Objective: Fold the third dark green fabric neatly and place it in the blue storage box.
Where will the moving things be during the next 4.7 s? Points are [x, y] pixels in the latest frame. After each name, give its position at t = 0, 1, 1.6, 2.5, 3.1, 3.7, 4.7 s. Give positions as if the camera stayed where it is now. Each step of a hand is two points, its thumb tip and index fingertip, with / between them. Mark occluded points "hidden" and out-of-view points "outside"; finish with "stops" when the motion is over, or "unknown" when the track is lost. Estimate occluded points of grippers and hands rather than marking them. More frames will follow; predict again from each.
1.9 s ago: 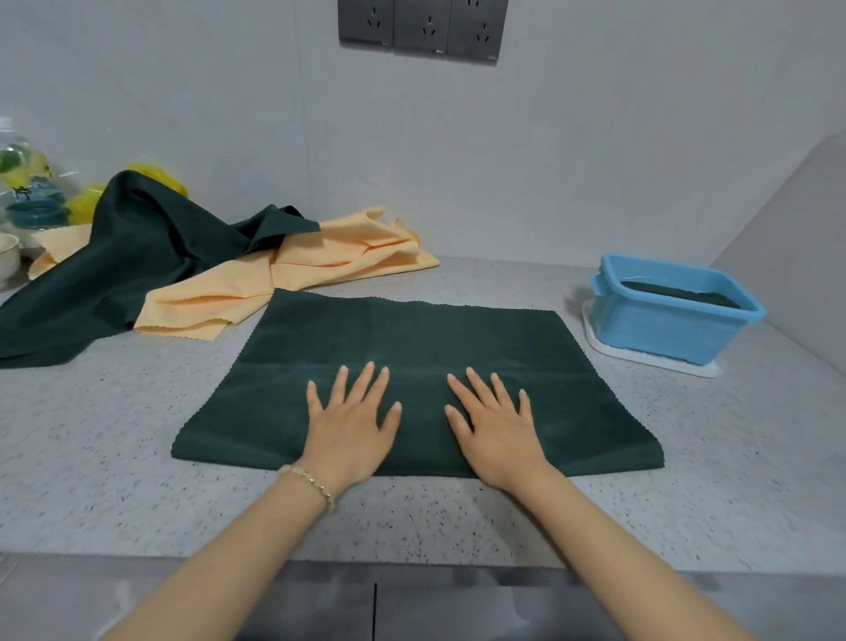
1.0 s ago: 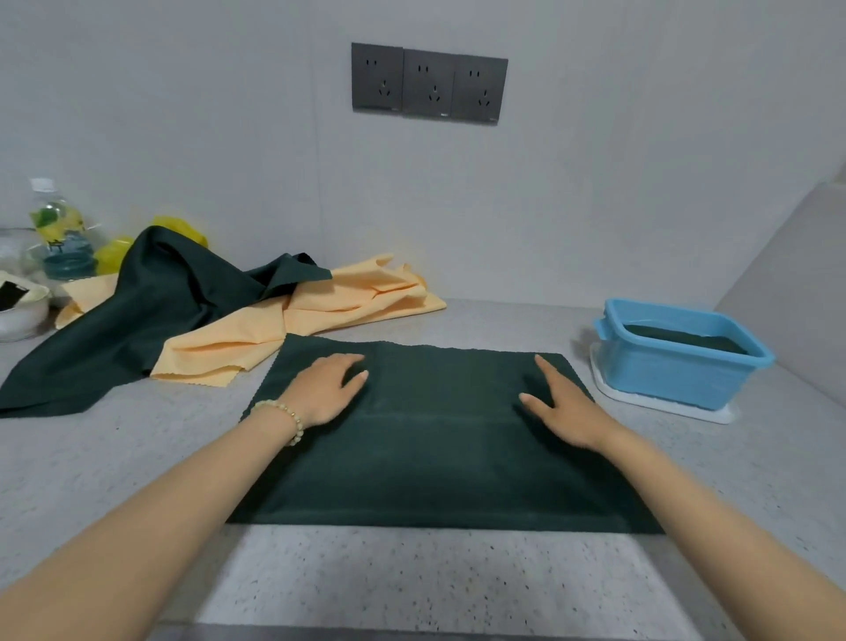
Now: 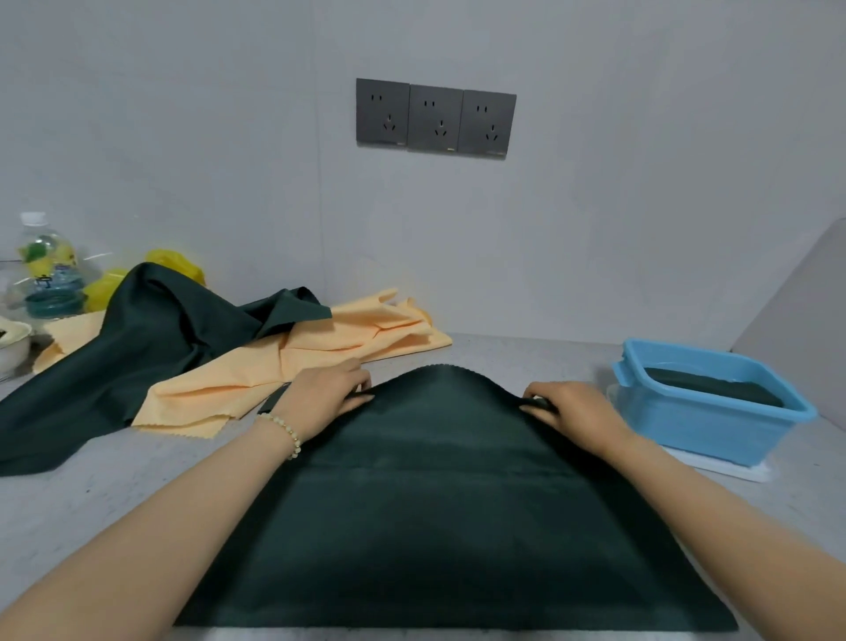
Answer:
dark green cloth: [447, 496] [444, 536] [440, 541] [444, 542] [442, 550] [494, 529] [521, 533]
left hand: [374, 391]/[363, 387] [329, 589]/[342, 562] [403, 453]/[415, 427] [349, 491]/[330, 445] [435, 518]/[452, 486] [456, 484]/[461, 464] [444, 503]/[465, 457]
right hand: [521, 403]/[527, 402] [607, 614]/[575, 566] [472, 470]/[464, 441] [546, 509]/[553, 466] [451, 604]/[433, 552] [548, 479]/[532, 463] [584, 507]/[574, 482]

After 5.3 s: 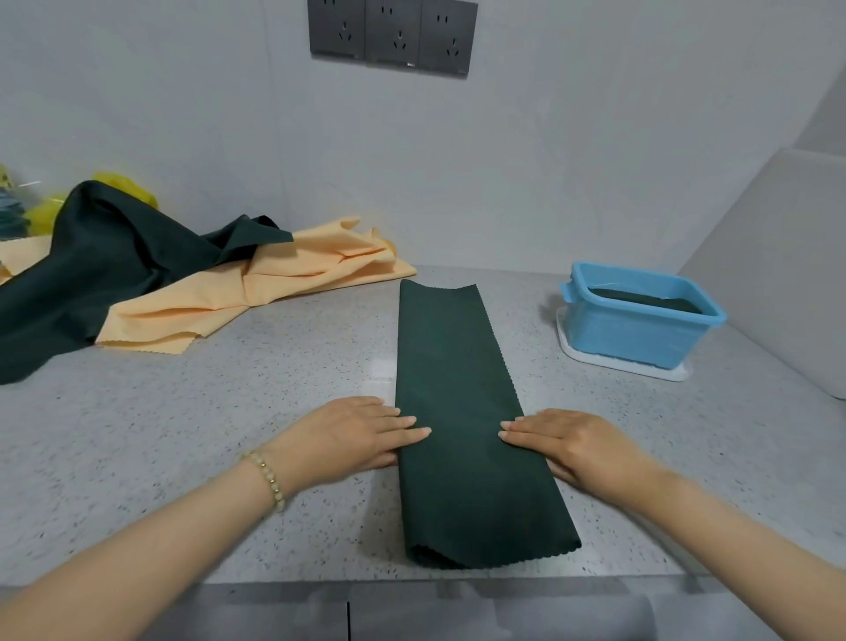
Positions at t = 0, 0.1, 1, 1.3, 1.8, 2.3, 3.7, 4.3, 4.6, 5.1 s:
dark green cloth: [460, 416] [463, 411] [440, 349] [441, 349] [442, 341] [442, 350] [436, 395] [429, 354] [427, 364] [425, 367]
left hand: [402, 450]/[434, 419] [405, 438]/[431, 418] [394, 360]/[384, 393] [392, 357]/[383, 388] [441, 368]/[430, 334] [444, 388]/[417, 341] [367, 420]/[423, 382] [397, 357]/[371, 390] [386, 360]/[369, 385] [380, 353]/[363, 378]
right hand: [539, 458]/[503, 436] [534, 447]/[505, 430] [495, 369]/[506, 386] [495, 368]/[507, 382] [456, 361]/[449, 341] [469, 378]/[473, 344] [488, 436]/[454, 390] [468, 371]/[484, 385] [472, 368]/[483, 380] [483, 361]/[491, 353]

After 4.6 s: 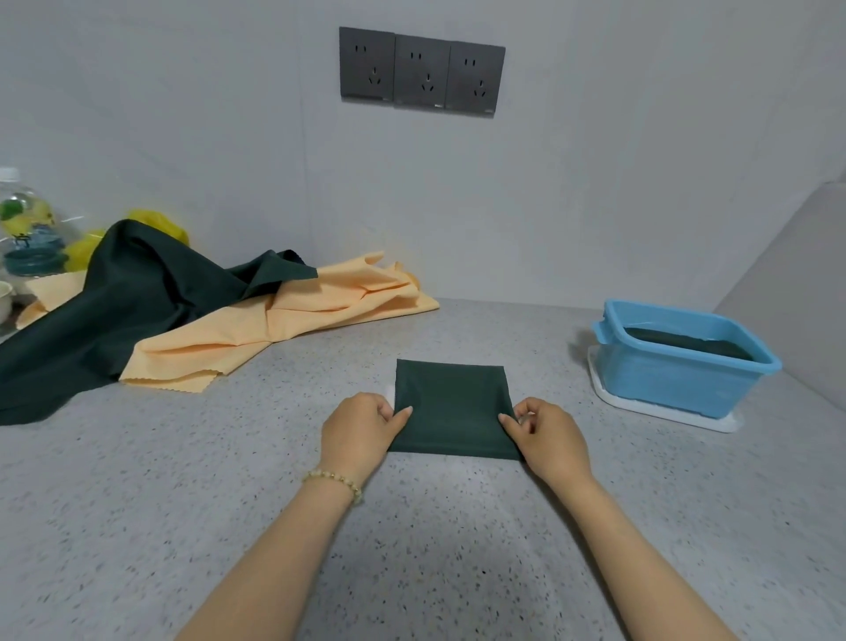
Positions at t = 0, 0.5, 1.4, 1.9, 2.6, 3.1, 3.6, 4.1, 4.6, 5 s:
dark green cloth: [453, 410] [452, 414] [451, 420] [469, 467] [470, 459] [467, 427] [451, 425] [447, 426] [453, 427] [479, 427]
left hand: [410, 403]/[392, 430] [404, 397]/[385, 422] [444, 412]/[424, 370] [465, 492]/[464, 432] [413, 480]/[429, 441] [416, 424]/[407, 444] [417, 424]/[395, 443] [437, 415]/[438, 383] stops
right hand: [500, 413]/[513, 427] [513, 407]/[521, 398] [465, 403]/[479, 373] [492, 468]/[477, 443] [534, 495]/[512, 454] [516, 432]/[531, 461] [461, 417]/[464, 383] [453, 417]/[451, 387] [468, 421]/[472, 388] [508, 416]/[522, 391]

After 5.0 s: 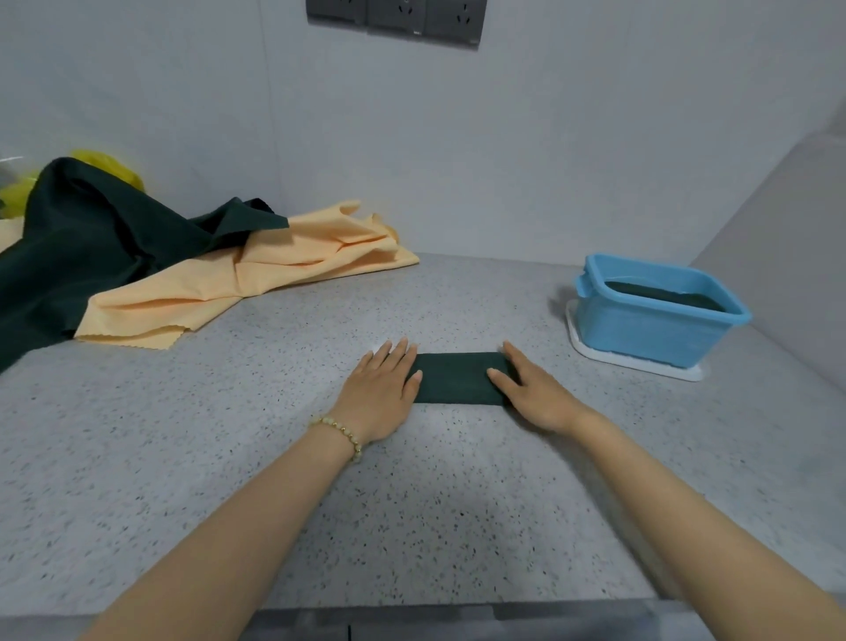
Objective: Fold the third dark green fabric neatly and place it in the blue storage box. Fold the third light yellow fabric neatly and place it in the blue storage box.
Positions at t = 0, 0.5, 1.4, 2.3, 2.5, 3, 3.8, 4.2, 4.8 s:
dark green cloth: [459, 378] [458, 367] [655, 263] [640, 307] [640, 307] [656, 289] stops
light yellow cloth: [328, 246] [328, 246] [328, 246] [328, 246] [328, 246] [328, 246] [344, 263] [385, 305] [423, 349]
left hand: [417, 370]/[413, 339] [420, 368]/[416, 343] [626, 245]/[608, 221] [613, 289]/[601, 286] [635, 297]/[601, 294] [473, 268]/[471, 253] [304, 245]/[295, 220] [292, 253]/[287, 243] [343, 318]/[339, 302]
right hand: [488, 367]/[502, 344] [485, 358]/[496, 345] [714, 263]/[742, 249] [695, 312]/[689, 291] [702, 303]/[698, 288] [555, 272]/[550, 249] [337, 241]/[332, 238] [442, 347]/[429, 343] [506, 373]/[514, 394]

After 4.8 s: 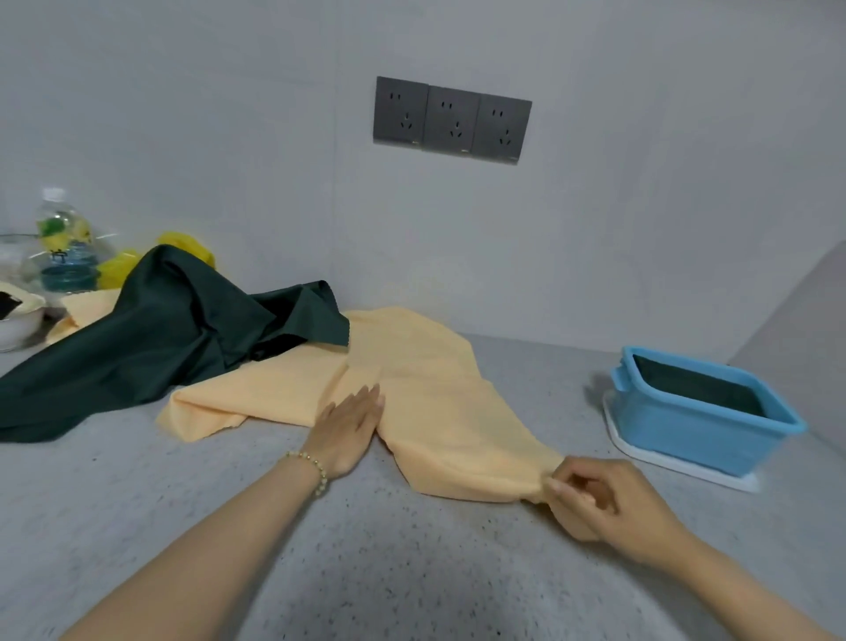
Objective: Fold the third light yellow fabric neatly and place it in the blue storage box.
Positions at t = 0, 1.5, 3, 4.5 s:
light yellow cloth: [456, 434] [384, 446] [405, 434] [409, 459]
left hand: [383, 400]/[378, 382] [328, 348]/[342, 371] [428, 444]/[425, 419] [328, 489]/[322, 449]
right hand: [547, 475]/[554, 498] [466, 356]/[458, 349] [485, 484]/[472, 445] [571, 583]/[528, 536]

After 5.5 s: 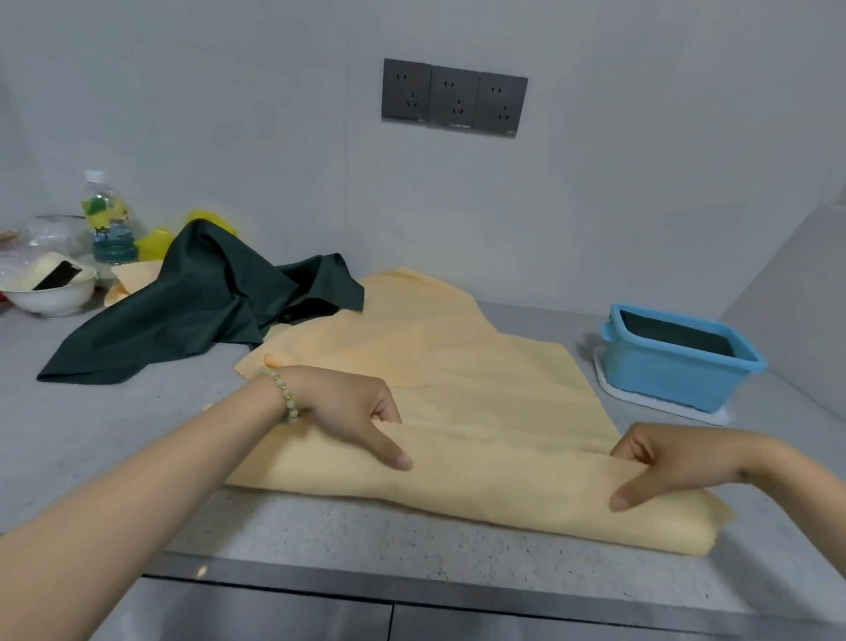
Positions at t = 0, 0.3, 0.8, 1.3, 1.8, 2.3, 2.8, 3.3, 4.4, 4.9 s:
light yellow cloth: [463, 443] [470, 403] [456, 423] [449, 433] [454, 435] [456, 430] [452, 425] [453, 425] [462, 425] [459, 421]
left hand: [411, 467]/[389, 471] [415, 381]/[414, 389] [428, 418]/[424, 381] [356, 350]/[348, 306] [416, 405]/[409, 395] [409, 395]/[404, 396] [447, 433]/[439, 400] [439, 438]/[431, 401] [428, 387]/[421, 361] [402, 340]/[398, 330]
right hand: [608, 507]/[632, 508] [560, 406]/[557, 405] [488, 414]/[487, 386] [496, 426]/[494, 395] [530, 417]/[531, 413] [533, 406]/[535, 411] [466, 426]/[459, 394] [475, 448]/[478, 415] [533, 390]/[532, 362] [535, 360]/[530, 344]

